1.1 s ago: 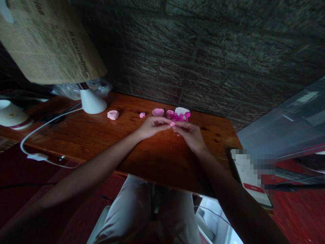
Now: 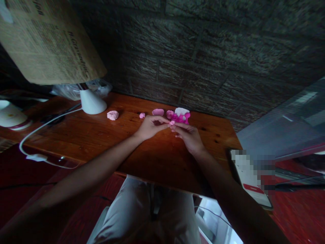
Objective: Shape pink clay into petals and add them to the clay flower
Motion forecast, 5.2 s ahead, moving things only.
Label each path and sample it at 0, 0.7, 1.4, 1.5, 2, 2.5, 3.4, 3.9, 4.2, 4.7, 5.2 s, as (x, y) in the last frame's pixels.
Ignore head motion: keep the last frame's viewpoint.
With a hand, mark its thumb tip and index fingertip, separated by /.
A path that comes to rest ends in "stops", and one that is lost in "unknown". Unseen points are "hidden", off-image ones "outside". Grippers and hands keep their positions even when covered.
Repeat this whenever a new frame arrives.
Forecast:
small pink clay flower bud: (172, 123) (173, 122) (172, 123) (172, 123) (172, 122) (172, 121) (170, 132) (171, 135) stops
small pink clay lump: (142, 116) (142, 116) (142, 116) (142, 116) (142, 116) (142, 116) (143, 115) (161, 121) (170, 126) stops
left hand: (172, 126)/(171, 124) (170, 125)/(173, 124) (171, 123)/(172, 122) (172, 123)/(173, 122) (172, 123)/(173, 125) (173, 124)/(173, 123) (144, 112)/(140, 108) (161, 122)/(164, 118) (169, 129)/(172, 126) stops
right hand: (172, 127)/(171, 123) (172, 124)/(171, 122) (172, 125)/(170, 122) (172, 125)/(170, 121) (172, 124)/(171, 120) (173, 123)/(171, 121) (169, 133)/(168, 133) (171, 129)/(171, 126) (171, 128)/(168, 123) (171, 130)/(168, 126) (173, 127)/(171, 125)

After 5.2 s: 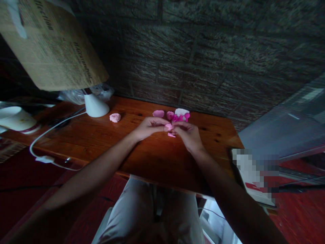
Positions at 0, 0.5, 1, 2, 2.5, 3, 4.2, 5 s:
small pink clay lump: (169, 127) (168, 127) (167, 126) (146, 117) (157, 124) (166, 126) (157, 123) (138, 118)
left hand: (170, 130)/(171, 127) (169, 129)/(170, 123) (170, 131)/(170, 127) (150, 119)/(149, 118) (160, 126)/(161, 122) (169, 131)/(170, 125) (161, 124)/(161, 125) (141, 119)/(143, 117)
right hand: (172, 128)/(170, 126) (170, 130)/(168, 125) (169, 130)/(168, 127) (177, 125)/(176, 122) (175, 127)/(174, 122) (169, 129)/(169, 125) (172, 127)/(172, 123) (174, 129)/(175, 124)

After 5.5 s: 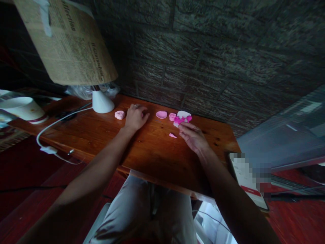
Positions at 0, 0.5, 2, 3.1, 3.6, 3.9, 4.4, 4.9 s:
small pink clay flower bud: (173, 136) (173, 135) (170, 125) (170, 123) (170, 124) (171, 122) (171, 123) (169, 120)
left hand: (148, 114)/(148, 111) (173, 138)/(176, 135) (173, 128)/(172, 125) (171, 128)/(173, 120) (171, 129)/(172, 121) (171, 127)/(172, 121) (170, 128)/(171, 122) (170, 127)/(170, 120)

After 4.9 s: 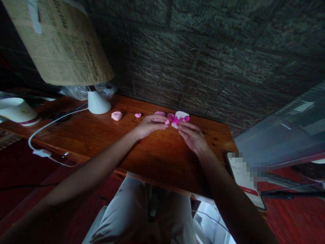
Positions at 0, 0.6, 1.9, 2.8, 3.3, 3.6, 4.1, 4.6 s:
small pink clay flower bud: (167, 122) (158, 111) (165, 119) (165, 119) (165, 120) (165, 120) (166, 120) (167, 121)
left hand: (168, 128)/(168, 122) (161, 115)/(159, 111) (167, 123)/(165, 118) (167, 124)/(166, 119) stops
right hand: (179, 127)/(180, 123) (178, 128)/(179, 123) (178, 127)/(178, 122) (175, 129)/(173, 130) (174, 128)/(173, 127) (174, 129)/(172, 131) (174, 128)/(172, 130) (175, 127)/(172, 125)

